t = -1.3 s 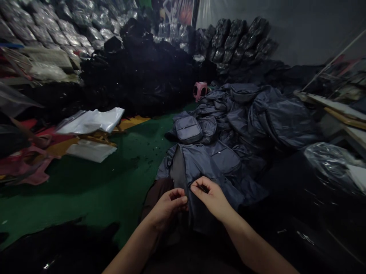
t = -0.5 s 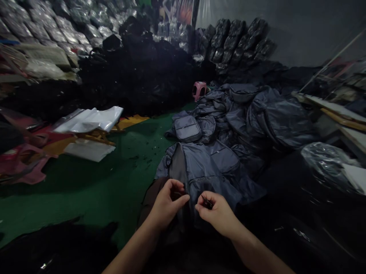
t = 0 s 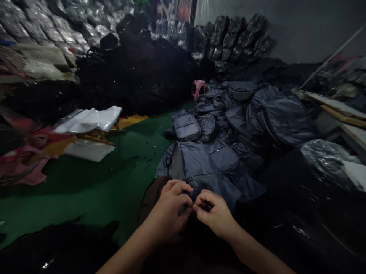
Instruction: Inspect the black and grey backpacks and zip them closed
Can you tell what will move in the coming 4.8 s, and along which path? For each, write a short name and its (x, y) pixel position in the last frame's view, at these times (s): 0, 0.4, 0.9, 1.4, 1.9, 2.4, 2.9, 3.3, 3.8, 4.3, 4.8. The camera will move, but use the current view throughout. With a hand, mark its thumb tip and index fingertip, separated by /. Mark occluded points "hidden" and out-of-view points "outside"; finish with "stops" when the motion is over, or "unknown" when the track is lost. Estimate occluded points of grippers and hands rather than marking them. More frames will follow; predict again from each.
grey backpack with loose lining: (192, 174) (191, 174) (191, 183) (193, 180) (199, 183) (198, 190) (198, 186) stops
small black thread snips: (206, 205) (200, 203) (203, 197) (215, 186) (228, 163) (232, 167) (235, 180) (240, 189) (238, 189) (232, 185) (226, 183)
left hand: (189, 207)/(191, 210) (188, 199)/(190, 201) (170, 179)/(171, 178) (203, 219)/(207, 207) (224, 229)/(230, 225) (194, 193)/(193, 193) (224, 218)/(227, 213) (225, 196)/(225, 192) (229, 187)/(226, 188) (225, 181)/(222, 182) (224, 184)/(221, 186)
right hand: (197, 206)/(199, 209) (201, 210)/(202, 206) (202, 199)/(202, 198) (209, 186)/(212, 185) (222, 165)/(225, 166) (226, 169)/(228, 169) (227, 183)/(231, 173) (233, 194)/(233, 183) (232, 194)/(233, 182) (233, 187)/(233, 183) (230, 184)/(230, 185)

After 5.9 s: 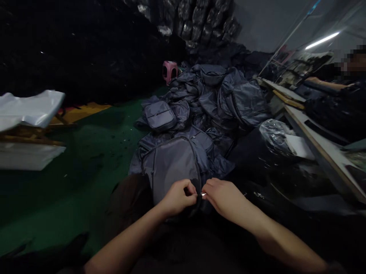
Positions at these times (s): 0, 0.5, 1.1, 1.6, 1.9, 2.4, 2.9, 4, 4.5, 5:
grey backpack with loose lining: (174, 172) (161, 150) (161, 150) (161, 150) (161, 150) (159, 145) (147, 122) (153, 163) (152, 169) (133, 169)
small black thread snips: (204, 195) (207, 189) (190, 188) (176, 156) (172, 146) (167, 136) (156, 116) (169, 193) (173, 203) (153, 150)
right hand: (205, 194)/(206, 196) (205, 194)/(205, 186) (186, 189)/(185, 189) (182, 154)/(182, 157) (176, 147)/(178, 147) (163, 134)/(164, 135) (148, 116)/(153, 118) (153, 206)/(152, 196) (157, 214)/(152, 205) (146, 162)/(147, 151)

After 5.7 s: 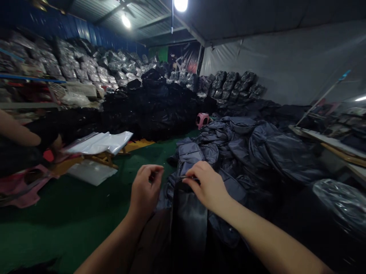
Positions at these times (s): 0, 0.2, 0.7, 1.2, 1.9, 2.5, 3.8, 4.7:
grey backpack with loose lining: (190, 209) (194, 205) (208, 199) (217, 183) (205, 225) (201, 212) (191, 225) (190, 221)
small black thread snips: (188, 178) (217, 164) (227, 218) (227, 211) (255, 241) (255, 236) hidden (209, 222)
left hand: (163, 172)/(161, 169) (170, 167)/(166, 167) (199, 163)/(196, 169) (191, 159)/(188, 165) (183, 235)/(178, 249) (172, 226)/(169, 233) (201, 243)/(204, 236) (194, 239)/(196, 230)
right hand: (188, 179)/(189, 177) (212, 168)/(217, 163) (222, 219)/(222, 211) (221, 209)/(223, 214) (261, 233)/(252, 231) (240, 232)/(236, 227) outside (203, 224)/(204, 230)

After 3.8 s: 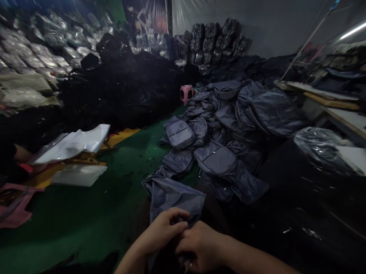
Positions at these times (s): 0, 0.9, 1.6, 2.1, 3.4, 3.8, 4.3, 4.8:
small black thread snips: hidden (194, 201) (189, 205) (188, 211) (190, 211) (190, 212) (192, 212) (194, 217)
left hand: (186, 225)/(190, 215) (177, 224)/(180, 213) (175, 212)/(175, 213) (176, 211)/(177, 210) (179, 211)/(180, 213) (180, 210)/(181, 213) (182, 213)/(181, 214) (181, 216)/(181, 220)
right hand: (186, 264)/(176, 258) (186, 206)/(190, 210) (189, 210)/(188, 204) (186, 214)/(186, 211) (184, 214)/(186, 212) (185, 214)/(186, 213) (184, 214)/(187, 215) (186, 218)/(189, 222)

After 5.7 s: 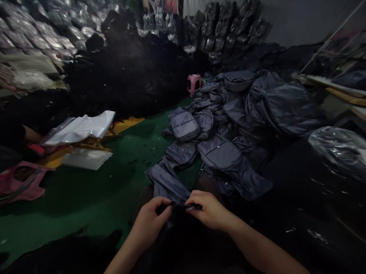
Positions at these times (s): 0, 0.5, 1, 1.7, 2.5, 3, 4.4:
grey backpack with loose lining: (173, 202) (166, 195) (165, 195) (168, 198) (168, 199) (155, 212) (163, 212)
small black thread snips: (193, 206) (186, 196) (183, 196) (187, 200) (189, 198) (188, 200) (208, 187)
left hand: (174, 208)/(174, 207) (171, 201)/(172, 196) (174, 206)/(176, 202) (171, 198)/(172, 196) (176, 201)/(178, 199) (137, 195)/(138, 187) (130, 191)/(133, 187)
right hand: (189, 210)/(184, 208) (178, 197)/(174, 202) (174, 202)/(175, 200) (179, 202)/(180, 201) (182, 196)/(182, 197) (178, 205)/(180, 193) (198, 188)/(196, 191)

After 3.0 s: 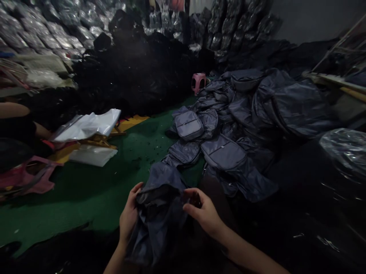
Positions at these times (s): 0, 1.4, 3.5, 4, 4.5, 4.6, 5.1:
grey backpack with loose lining: (160, 212) (169, 212) (143, 185) (146, 162) (151, 183) (151, 197) (149, 211)
small black thread snips: (193, 201) (214, 189) hidden (189, 161) hidden hidden hidden
left hand: (142, 194)/(144, 186) (136, 190)/(139, 185) (148, 184)/(148, 182) (137, 159)/(136, 158) (165, 198)/(169, 198) (168, 187)/(167, 186) (175, 187)/(171, 185)
right hand: (183, 205)/(185, 193) (204, 189)/(202, 192) (176, 184)/(178, 185) (184, 159)/(183, 166) (189, 202)/(192, 210) (190, 218)/(194, 226) (193, 242)/(204, 244)

